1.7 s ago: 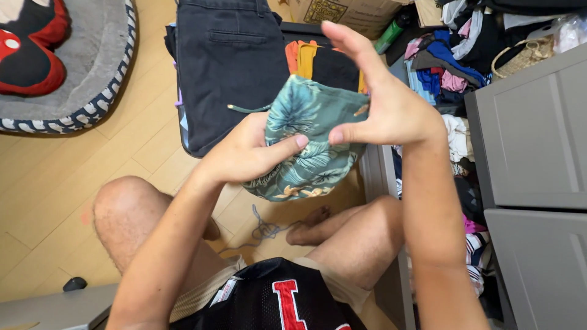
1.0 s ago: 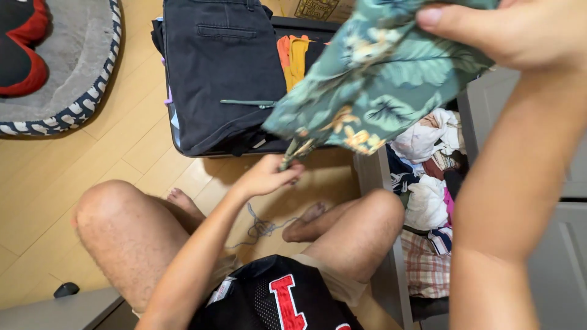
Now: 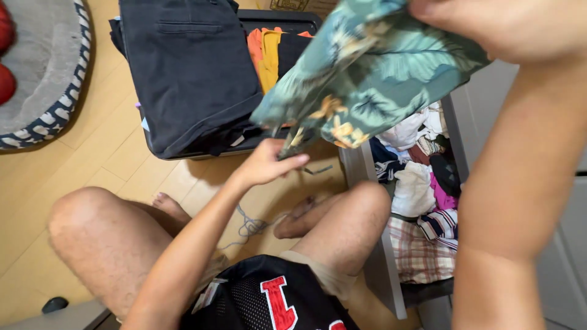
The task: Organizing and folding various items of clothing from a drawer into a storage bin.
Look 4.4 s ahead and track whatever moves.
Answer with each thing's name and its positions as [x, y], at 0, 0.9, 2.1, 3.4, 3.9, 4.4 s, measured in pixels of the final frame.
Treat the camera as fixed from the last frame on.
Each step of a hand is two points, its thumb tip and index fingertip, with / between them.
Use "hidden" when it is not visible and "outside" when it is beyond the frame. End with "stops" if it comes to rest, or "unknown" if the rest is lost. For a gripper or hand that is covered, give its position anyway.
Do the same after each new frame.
green floral garment: [367, 78] [298, 112] [281, 102] [248, 167] [277, 136] [277, 110]
left hand: [303, 161]/[299, 164] [325, 52]/[329, 82] [289, 127]/[279, 121] [276, 100]/[268, 78] [280, 128]/[275, 75] [283, 144]/[277, 120]
right hand: [415, 8]/[407, 12] [283, 116]/[269, 108] [323, 112]/[291, 98] [261, 142]/[254, 127] [286, 122]/[272, 117] [288, 122]/[283, 116]

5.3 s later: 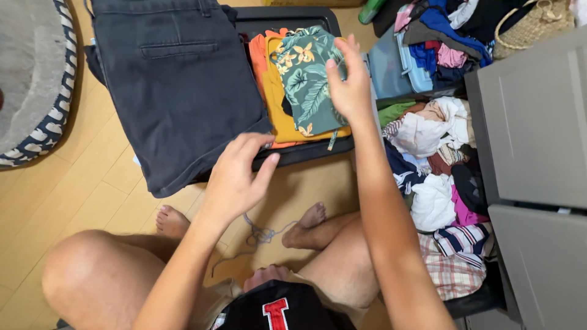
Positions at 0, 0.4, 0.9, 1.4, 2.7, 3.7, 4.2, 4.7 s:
green floral garment: [310, 81] [309, 55] [312, 72] [306, 81] [306, 81] hidden hidden hidden
white and blue tie-dye shirt: [420, 135] [420, 135] [420, 135] [420, 135] [373, 183] [324, 86] [301, 63] [300, 66]
left hand: [279, 158]/[274, 137] [323, 78]/[309, 49] [314, 77]/[301, 52] unknown
right hand: [324, 65]/[336, 39] [293, 97]/[298, 62] [304, 108]/[309, 76] [400, 193]/[407, 172] [420, 189]/[403, 157] [336, 142]/[335, 118] [320, 86]/[321, 61] [330, 104]/[330, 76]

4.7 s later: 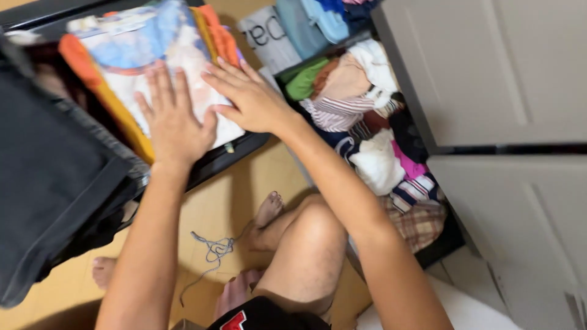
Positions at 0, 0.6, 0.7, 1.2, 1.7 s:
white and blue tie-dye shirt: [156, 73] [175, 82] stops
red and white striped garment: [335, 113] [369, 124] [391, 119] [210, 243] [192, 248]
left hand: [211, 112]/[180, 73] [230, 133]/[208, 93] [247, 151]/[234, 116] [158, 246]/[190, 191] [214, 310]/[184, 245]
right hand: [224, 105]/[210, 71] [385, 116]/[389, 100] [401, 116]/[412, 97] [262, 175]/[249, 137] [253, 206]/[220, 185]

